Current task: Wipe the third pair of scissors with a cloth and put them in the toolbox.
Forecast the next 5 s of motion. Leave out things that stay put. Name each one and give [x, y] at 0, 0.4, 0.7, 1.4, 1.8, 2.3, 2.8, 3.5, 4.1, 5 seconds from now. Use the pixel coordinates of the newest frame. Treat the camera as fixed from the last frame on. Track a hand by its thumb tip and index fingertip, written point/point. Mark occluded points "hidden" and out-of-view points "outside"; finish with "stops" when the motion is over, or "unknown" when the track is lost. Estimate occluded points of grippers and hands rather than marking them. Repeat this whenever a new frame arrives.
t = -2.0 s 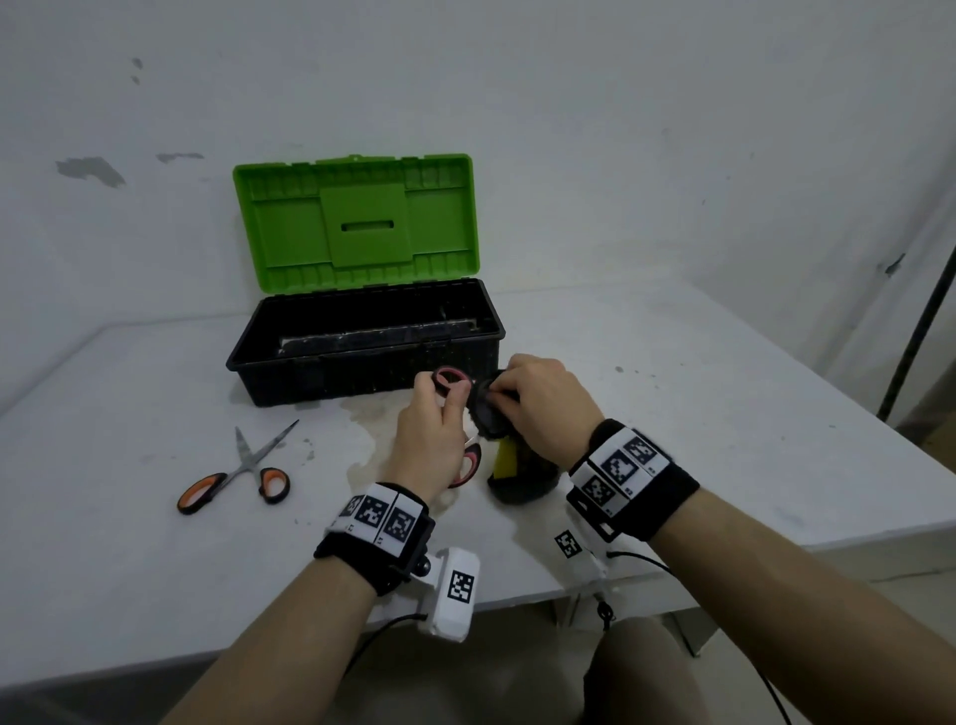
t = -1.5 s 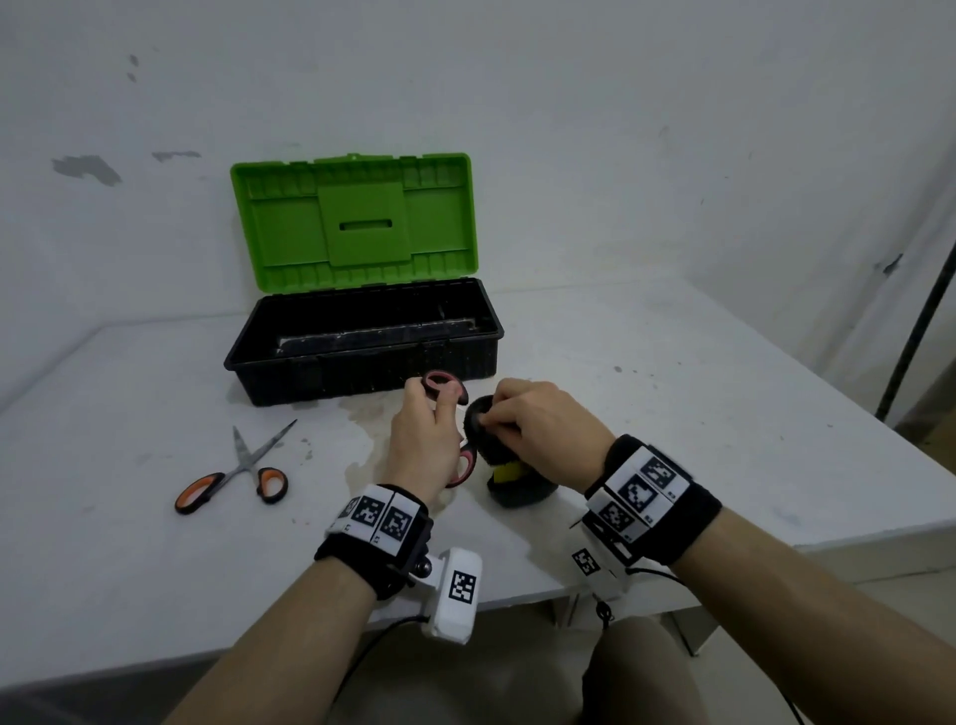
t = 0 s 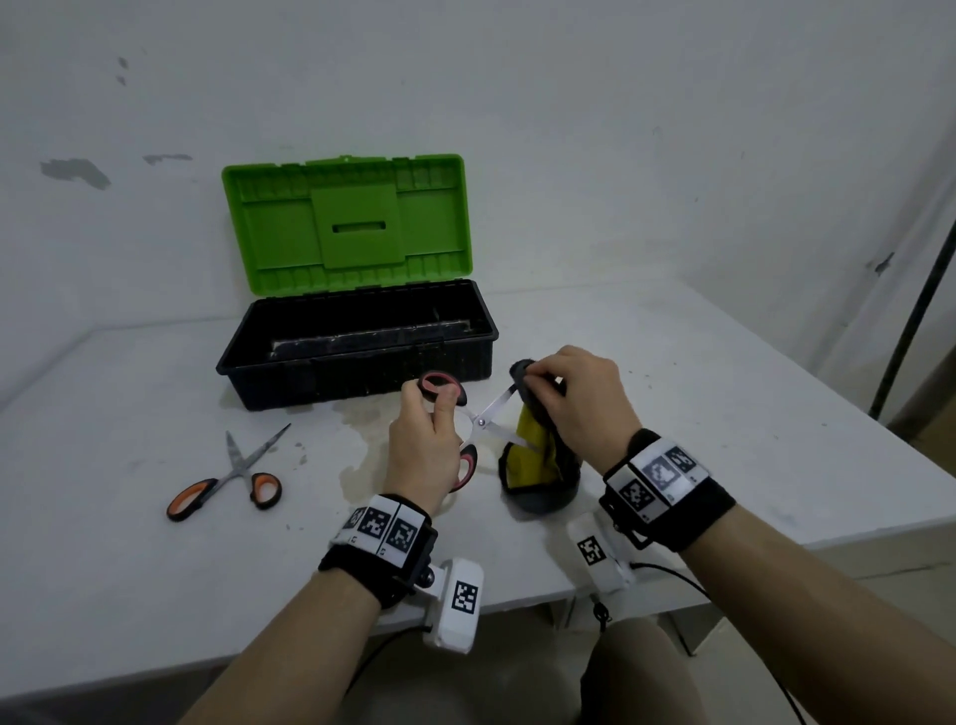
red and black handled scissors: [478, 422] [480, 417] [479, 415] [480, 421] [472, 420] [447, 399] [436, 410] [436, 401] [471, 422] [477, 423]
dark grey and yellow cloth: [539, 448] [541, 448] [539, 456] [544, 470] [545, 471] [551, 470] [563, 457] [549, 446] [526, 457] [518, 464]
left hand: [447, 382]/[444, 403] [447, 376]/[442, 397] [452, 376]/[447, 396] [459, 378]/[455, 395] [452, 378]/[446, 396] [415, 367]/[413, 383] [418, 365]/[433, 418] [430, 406]/[443, 424] [490, 434]/[469, 450] [502, 437]/[468, 449]
right hand: [528, 375]/[522, 379] [527, 377]/[525, 385] [507, 405]/[502, 405] [501, 407]/[495, 411] [490, 422]/[487, 429] [527, 417]/[521, 419] [558, 385]/[554, 388] [539, 368]/[533, 375] [500, 395]/[503, 399] [484, 412]/[489, 421]

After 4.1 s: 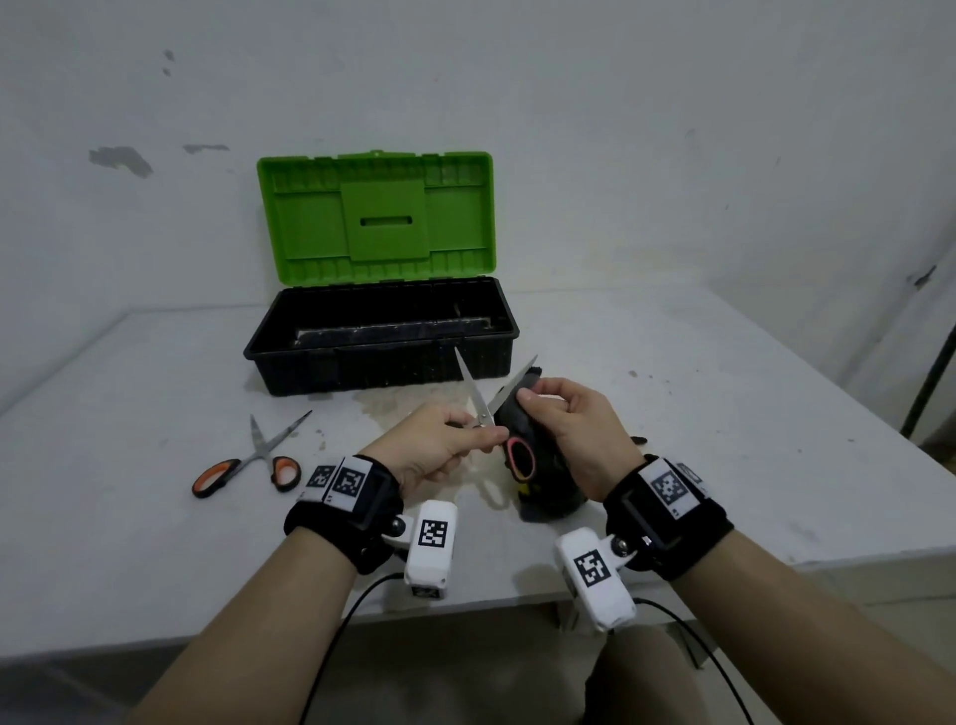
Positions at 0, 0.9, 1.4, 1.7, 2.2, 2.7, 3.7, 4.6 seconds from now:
red and black handled scissors: [488, 419] [494, 419] [494, 416] [496, 415] [503, 416] [498, 411] [505, 410] [507, 400]
dark grey and yellow cloth: [542, 456] [533, 463] [536, 432] [528, 438] [531, 439] [541, 433] stops
left hand: [507, 432]/[486, 446] [519, 435]/[484, 445] [514, 423]/[486, 447] [516, 425]/[485, 448] [521, 425]/[488, 449] [500, 411]/[489, 422] [516, 426]/[497, 425] [493, 391]/[476, 382]
right hand: [519, 393]/[521, 398] [502, 409]/[507, 418] [524, 391]/[523, 402] [508, 401]/[504, 415] [504, 395]/[513, 409] [550, 372]/[550, 383] [537, 377]/[540, 383] [549, 375]/[546, 379]

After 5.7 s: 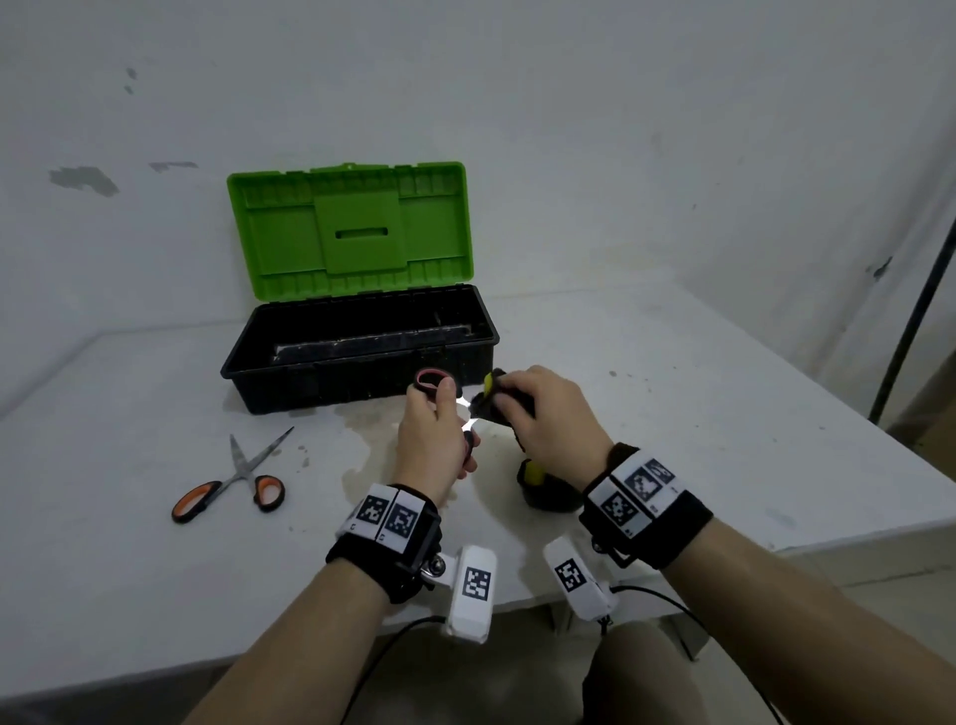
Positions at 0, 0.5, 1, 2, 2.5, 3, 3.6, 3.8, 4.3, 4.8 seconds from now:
red and black handled scissors: [471, 413] [471, 411] [484, 416] [489, 415] [484, 417] [486, 423] [489, 420] [496, 423] [485, 415] [470, 408]
dark grey and yellow cloth: [538, 453] [536, 461] [541, 460] [548, 464] [547, 467] [552, 457] [549, 462] [551, 462] [556, 453] [580, 437]
left hand: [445, 377]/[451, 397] [453, 375]/[459, 391] [454, 383]/[461, 399] [458, 381]/[468, 399] [452, 386]/[468, 400] [450, 386]/[467, 406] [457, 384]/[471, 402] [462, 387]/[478, 404] [446, 385]/[466, 402] [428, 380]/[446, 401]
right hand: [499, 394]/[490, 397] [488, 407]/[479, 388] [513, 395]/[506, 394] [508, 405]/[504, 403] [497, 412]/[489, 410] [529, 387]/[525, 385] [519, 400]/[518, 395] [522, 396]/[524, 396] [527, 416]/[521, 368] [559, 340]/[540, 327]

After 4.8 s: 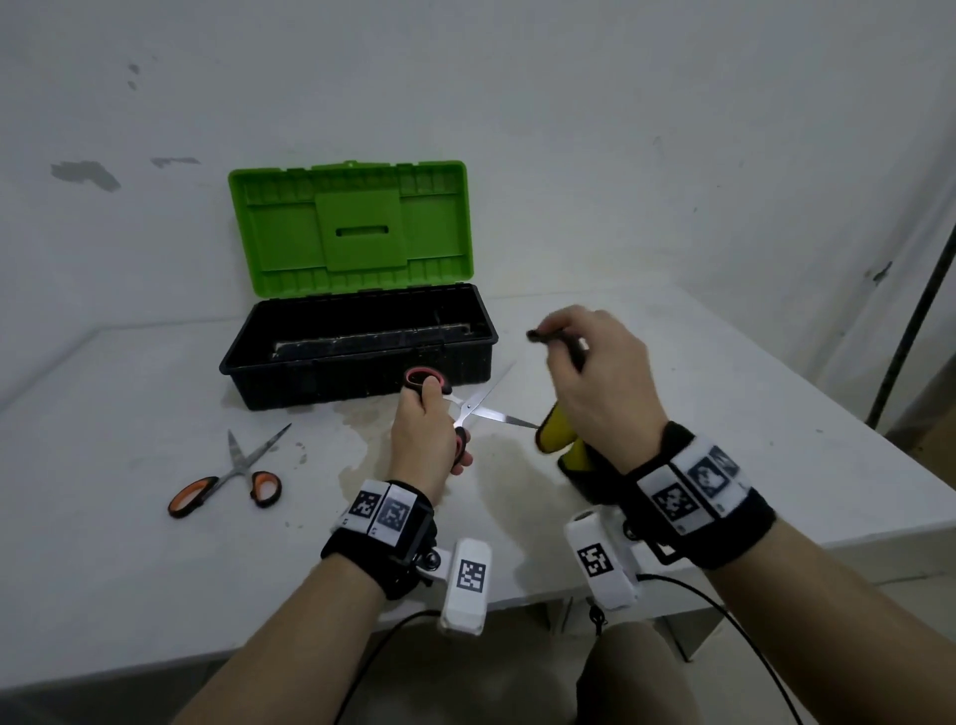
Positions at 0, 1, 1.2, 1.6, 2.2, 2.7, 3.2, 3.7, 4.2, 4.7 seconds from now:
red and black handled scissors: [468, 407] [477, 420] [482, 422] [478, 415] [483, 418] [463, 414] [452, 397] [488, 378] [495, 361] [489, 351]
dark grey and yellow cloth: [577, 437] [526, 484] [533, 480] [531, 487] [555, 468] [555, 480] [553, 474] [547, 485] stops
left hand: [426, 379]/[444, 400] [453, 386]/[472, 405] [450, 390]/[471, 405] [447, 380]/[464, 403] [442, 384]/[461, 409] [421, 386]/[442, 409] [412, 379]/[431, 391] [444, 356]/[466, 368] [441, 366]/[444, 368] [476, 388]/[476, 385]
right hand: [557, 339]/[538, 327] [480, 417]/[475, 418] [497, 406]/[495, 412] [485, 412]/[483, 416] [525, 383]/[521, 385] [526, 397]/[522, 403] [547, 406]/[547, 405] [489, 414]/[489, 422] [516, 386]/[516, 392] [506, 362]/[511, 365]

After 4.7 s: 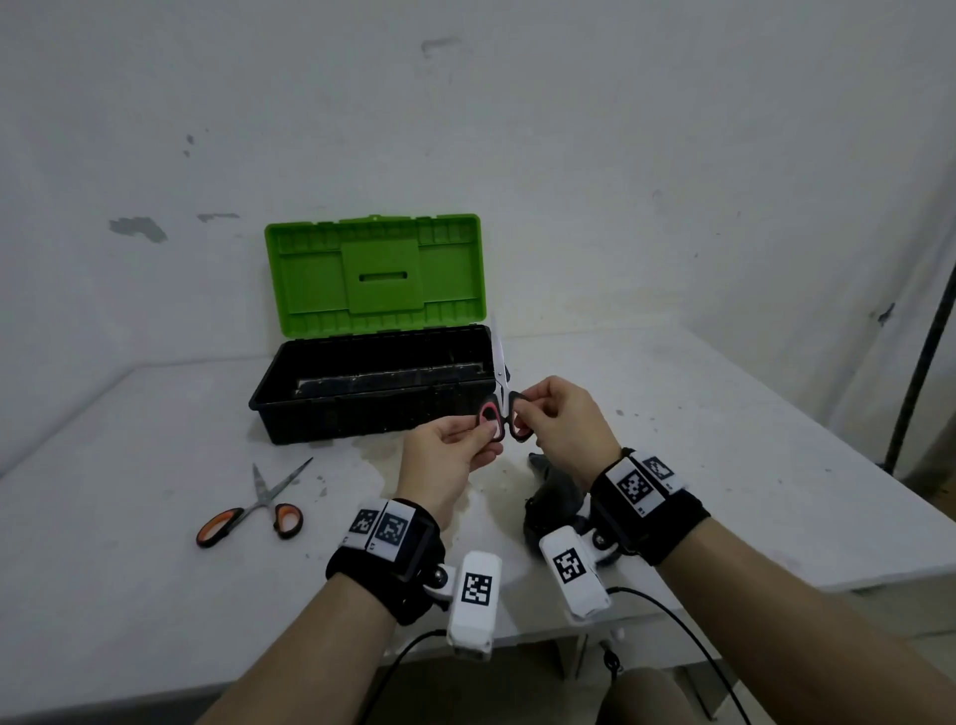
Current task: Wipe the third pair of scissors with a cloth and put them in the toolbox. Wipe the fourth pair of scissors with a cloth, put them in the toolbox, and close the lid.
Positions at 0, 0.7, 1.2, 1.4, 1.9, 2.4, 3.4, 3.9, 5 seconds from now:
red and black handled scissors: [502, 390] [477, 394] [423, 356] [399, 342] hidden hidden hidden hidden hidden
orange and black handled scissors: [264, 499] [264, 499] [264, 499] [264, 499] [264, 499] [264, 499] [263, 498] [306, 461] [471, 436]
dark grey and yellow cloth: [559, 508] [559, 508] [559, 508] [559, 508] [559, 508] [559, 508] [559, 508] [559, 508] [514, 481]
left hand: [490, 425]/[489, 422] [465, 430]/[461, 429] [320, 372]/[324, 370] [268, 376]/[271, 379] [265, 394]/[266, 390] [265, 392]/[267, 389] [250, 494]/[242, 496] [285, 478]/[272, 476] [492, 458]/[460, 457]
right hand: [517, 401]/[522, 403] [468, 415]/[491, 424] [411, 365]/[447, 389] [386, 347]/[426, 365] [348, 381]/[367, 383] [363, 396]/[383, 382] [356, 464]/[371, 466] [521, 466]/[543, 449] [510, 419]/[487, 426]

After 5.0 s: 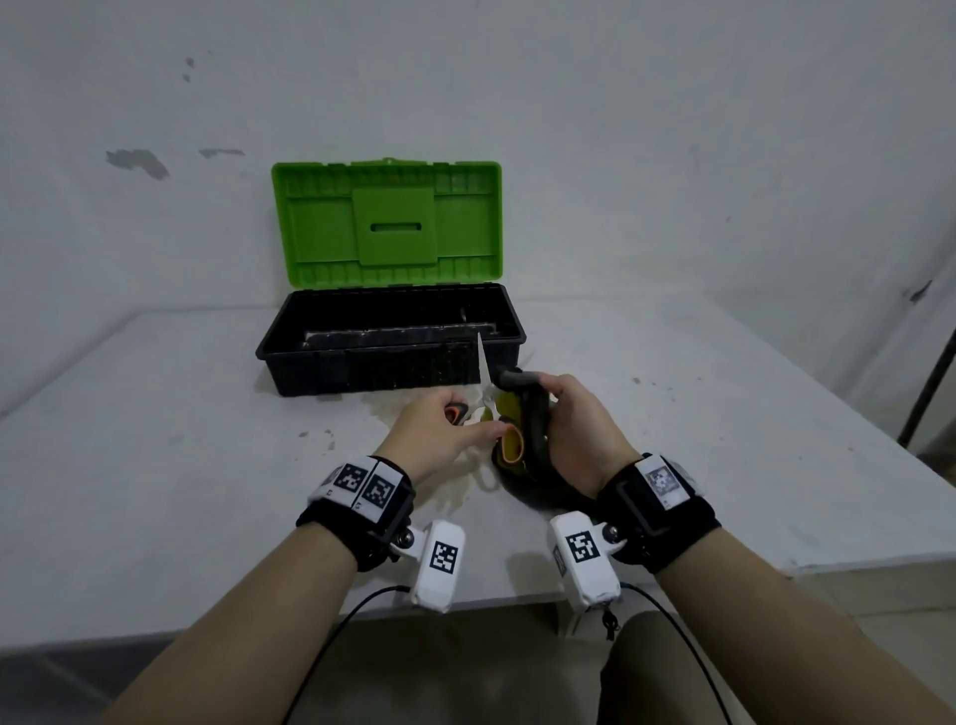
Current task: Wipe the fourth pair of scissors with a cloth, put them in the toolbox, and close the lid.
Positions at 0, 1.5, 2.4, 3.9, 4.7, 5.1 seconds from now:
orange and black handled scissors: [487, 396] [495, 401] [501, 396] [500, 397] [507, 391] [511, 395]
dark grey and yellow cloth: [533, 444] [548, 422] [536, 441] [559, 421] [566, 423] [548, 431]
left hand: [508, 421]/[474, 418] [520, 422]/[470, 428] [526, 424]/[480, 428] [525, 416]/[465, 424] [531, 411]/[472, 418] [538, 418]/[480, 426]
right hand: [530, 380]/[504, 387] [554, 370]/[529, 386] [512, 382]/[507, 394] [547, 372]/[541, 385] [561, 368]/[553, 377] [519, 385]/[516, 388]

